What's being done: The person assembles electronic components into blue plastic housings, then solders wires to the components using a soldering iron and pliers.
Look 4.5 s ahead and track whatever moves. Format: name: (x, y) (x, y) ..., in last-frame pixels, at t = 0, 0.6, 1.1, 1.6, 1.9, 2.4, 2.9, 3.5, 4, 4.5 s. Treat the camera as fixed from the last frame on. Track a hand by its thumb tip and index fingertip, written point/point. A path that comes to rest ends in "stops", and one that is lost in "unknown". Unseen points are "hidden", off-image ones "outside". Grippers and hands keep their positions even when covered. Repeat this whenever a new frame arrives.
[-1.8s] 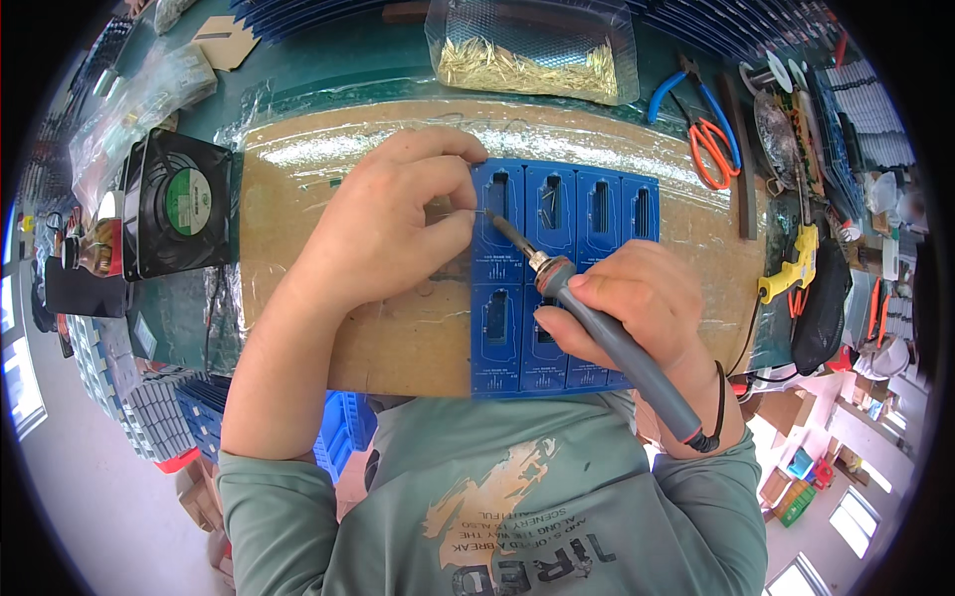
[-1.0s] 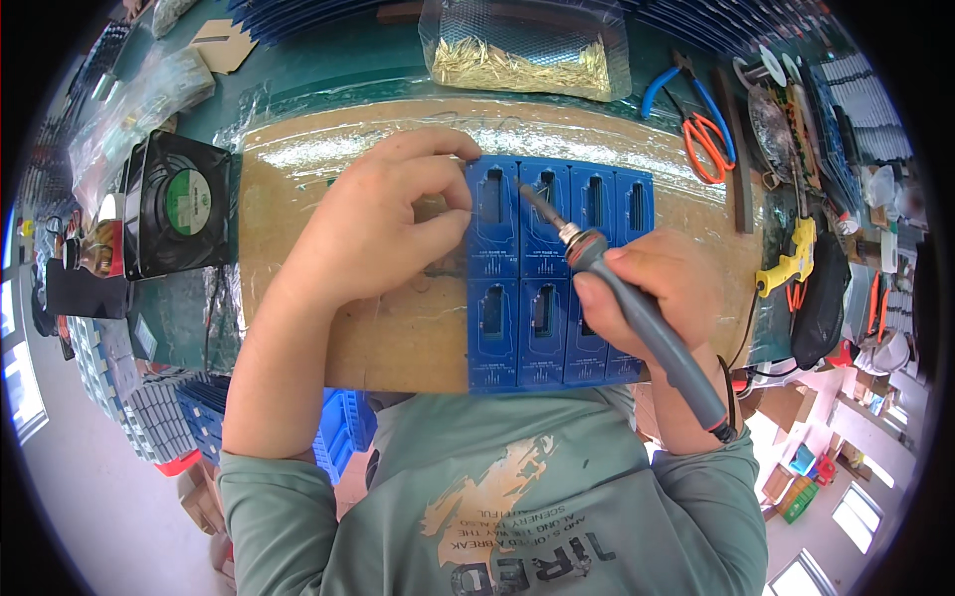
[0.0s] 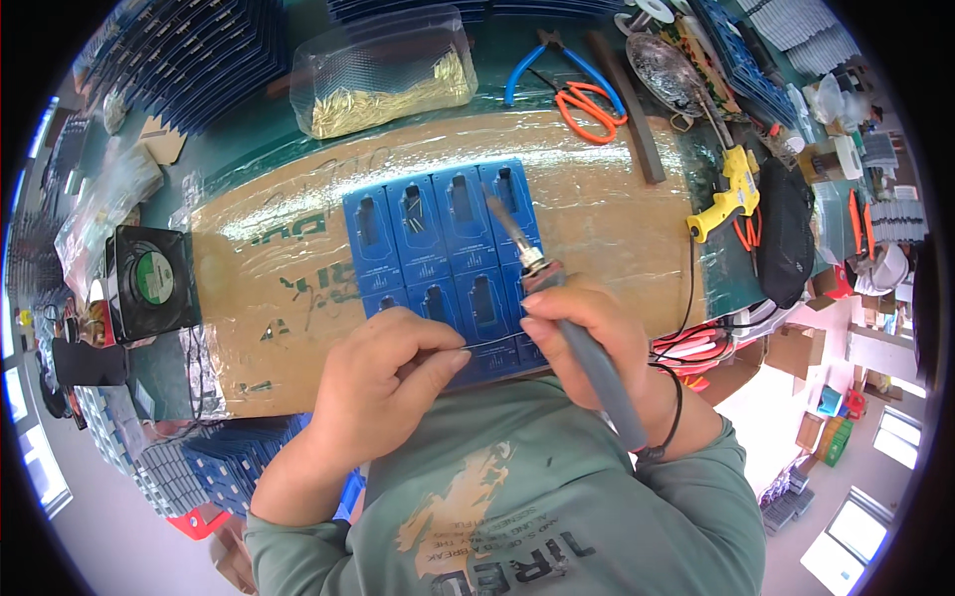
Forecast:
grey-handled soldering iron: (570, 323) (622, 286) (649, 325) (640, 333) (634, 335) (629, 344) (630, 346) (625, 351) (625, 369) (621, 371)
thin solder wire: (486, 344) (433, 307) (500, 296) (506, 290) (505, 288) (499, 299) (501, 300) (500, 300) (501, 317) (495, 314)
left hand: (455, 358)/(454, 348) (402, 330)/(396, 320) (476, 324)/(476, 308) (477, 310)/(479, 301) (481, 313)/(484, 299) (467, 322)/(469, 313) (472, 319)/(472, 312) (472, 321)/(473, 311) (469, 334)/(469, 324) unknown
right hand: (532, 325)/(531, 301) (590, 299)/(621, 256) (617, 336)/(639, 292) (601, 334)/(620, 306) (597, 337)/(618, 309) (591, 349)/(613, 319) (592, 351)/(614, 319) (588, 357)/(612, 327) (588, 372)/(612, 349) (586, 374)/(611, 355)

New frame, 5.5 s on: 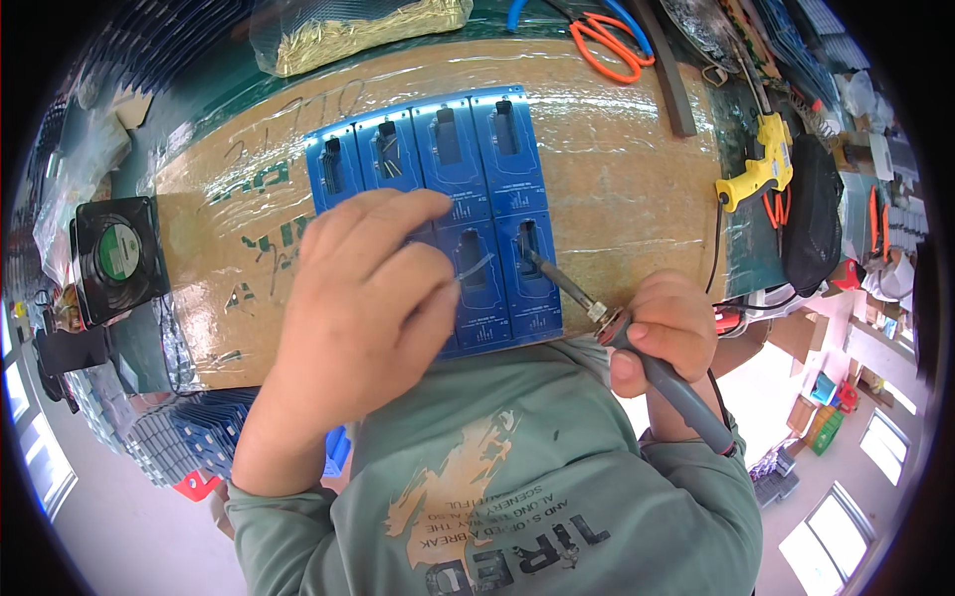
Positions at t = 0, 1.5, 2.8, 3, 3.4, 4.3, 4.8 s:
grey-handled soldering iron: (639, 350) (596, 331) (587, 347) (584, 349) (585, 351) (580, 377) (585, 367)
thin solder wire: (472, 270) (459, 247) (449, 260) (450, 262) (451, 263) hidden hidden
left hand: (438, 295)/(435, 279) (432, 265)/(429, 261) (419, 275)/(418, 270) (418, 279)/(418, 272) (421, 276)/(419, 270) (430, 296)/(427, 288) (422, 288)/(417, 277)
right hand: (599, 352)/(632, 334) (558, 317)/(587, 303) (551, 330)/(574, 321) (549, 334)/(574, 324) (549, 336)/(572, 330) (550, 360)/(567, 358) (550, 364)/(576, 355)

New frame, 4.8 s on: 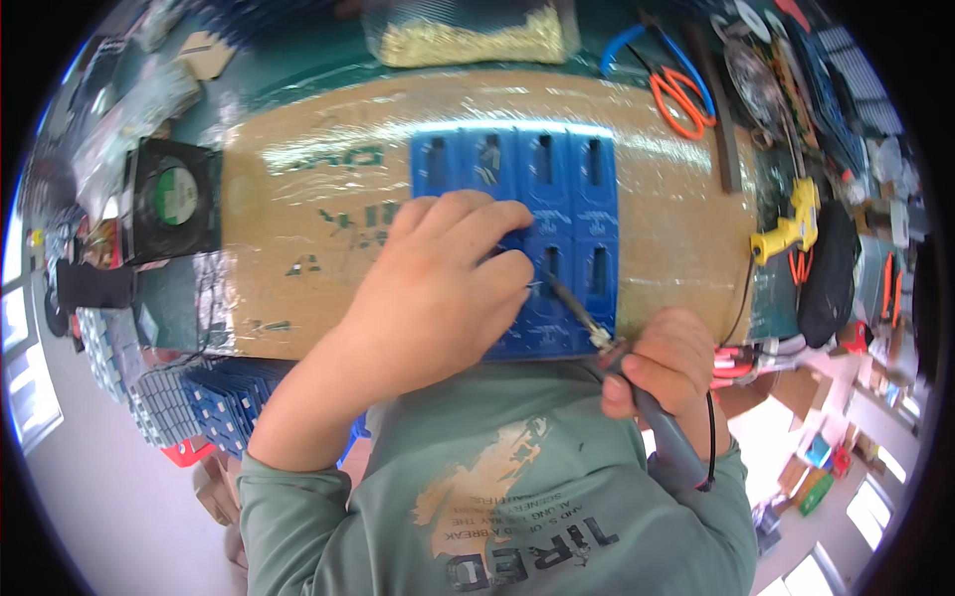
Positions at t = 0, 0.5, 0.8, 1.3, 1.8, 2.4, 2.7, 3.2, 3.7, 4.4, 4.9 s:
grey-handled soldering iron: (633, 380) (651, 314) (615, 322) (627, 347) (619, 343) (616, 349) (603, 353) (602, 356) (602, 359) (594, 380) (579, 388)
thin solder wire: hidden (376, 208) (432, 245) (486, 258) (494, 257) (493, 260) (485, 269) (484, 268) (485, 271) (482, 296) (484, 293)
left hand: (503, 291)/(504, 279) (355, 231)/(366, 217) (392, 252)/(394, 234) (454, 272)/(452, 263) (468, 269)/(468, 261) (464, 274)/(466, 264) (455, 282)/(453, 272) (461, 279)/(465, 265) (459, 280)/(456, 274) (456, 303)/(452, 290) (460, 300)/(458, 290)
right hand: (601, 376)/(630, 368) (608, 333)/(654, 301) (576, 330)/(602, 292) (590, 342)/(619, 316) (582, 339)/(613, 315) (578, 344)/(608, 321) (570, 353)/(594, 331) unknown

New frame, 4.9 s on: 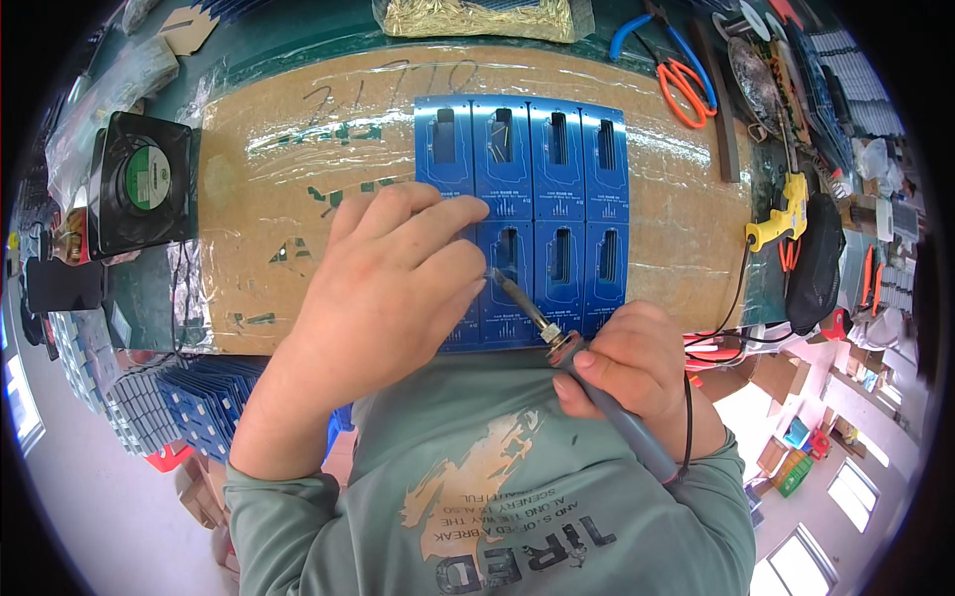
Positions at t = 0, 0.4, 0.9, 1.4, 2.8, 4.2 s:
grey-handled soldering iron: (588, 374) (592, 377) (605, 350) (566, 328) (538, 340) (535, 371)
thin solder wire: (488, 277) (490, 274) (417, 227) (444, 241) (435, 250) (433, 277)
left hand: (461, 284)/(461, 274) (462, 284)/(464, 268) (382, 244)/(379, 225) (419, 256)/(420, 245) (410, 263)/(409, 254) (405, 287)/(400, 278)
right hand: (558, 372)/(583, 363) (561, 369)/(584, 359) (577, 352)/(607, 323) (543, 336)/(566, 305) (528, 350)/(550, 315) (524, 374)/(540, 349)

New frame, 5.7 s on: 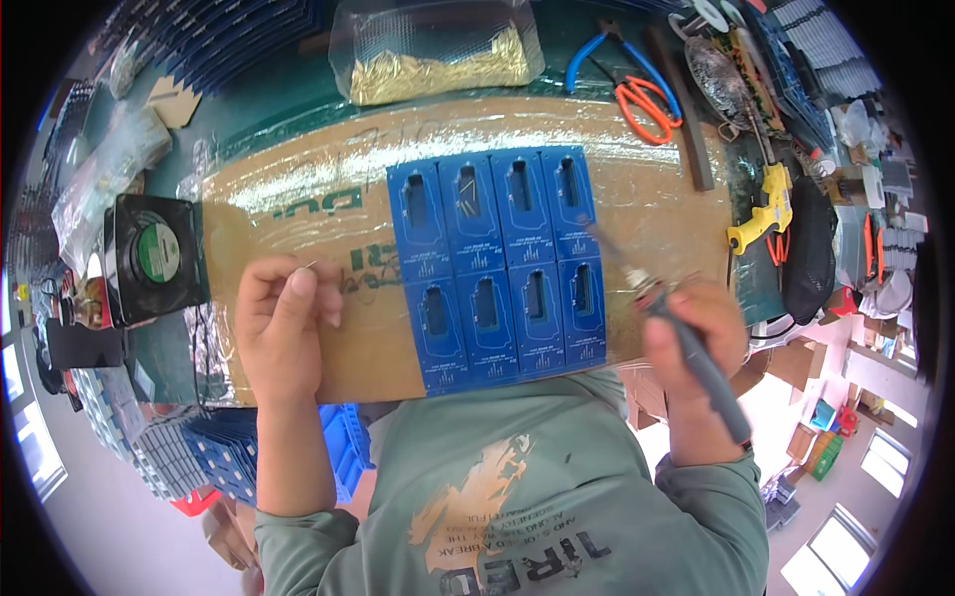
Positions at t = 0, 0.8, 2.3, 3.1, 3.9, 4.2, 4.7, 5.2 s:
grey-handled soldering iron: (676, 326) (871, 246) (863, 247) stops
left hand: (308, 279)/(306, 272) (285, 276)/(291, 259) (388, 273)/(392, 247) (392, 274)/(398, 242) (390, 279)/(396, 250) (375, 234)/(382, 220) (319, 204)/(345, 196) (333, 196)/(350, 185)
right hand: (641, 330)/(672, 305) (853, 217)/(849, 220) (612, 239)/(591, 211) (617, 237)/(593, 209) (628, 235)/(598, 211) (622, 213)/(592, 203) (578, 168)/(559, 186) (572, 175)/(558, 184)

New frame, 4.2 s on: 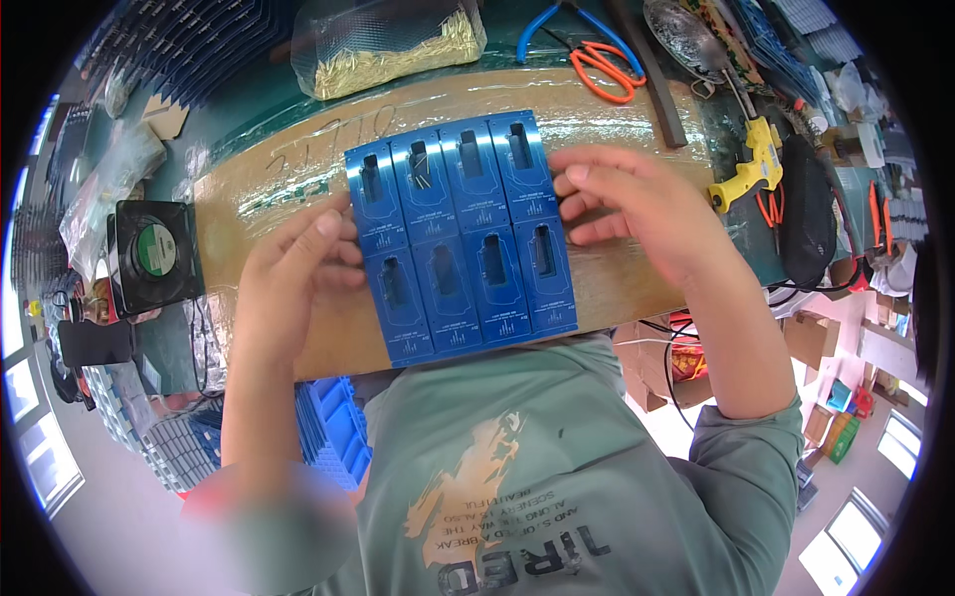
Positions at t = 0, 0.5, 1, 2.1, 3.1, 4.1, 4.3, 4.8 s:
blue eight-slot panel: (460, 235) (434, 236) (430, 233) (426, 231) (501, 212) (452, 230) stops
left hand: (334, 216)/(350, 205) (288, 195)/(317, 187) (302, 187)/(323, 177) (303, 197)/(323, 183) (354, 170)/(376, 185) (313, 180)/(342, 187) (319, 160)/(345, 179) (329, 155)/(342, 176)
right hand: (575, 172)/(552, 169) (529, 134)/(517, 155) (526, 142)/(516, 154) (499, 132)/(496, 150) (577, 117)/(572, 124) (539, 170)/(533, 169) (541, 171)/(533, 170) (532, 172)/(525, 168)

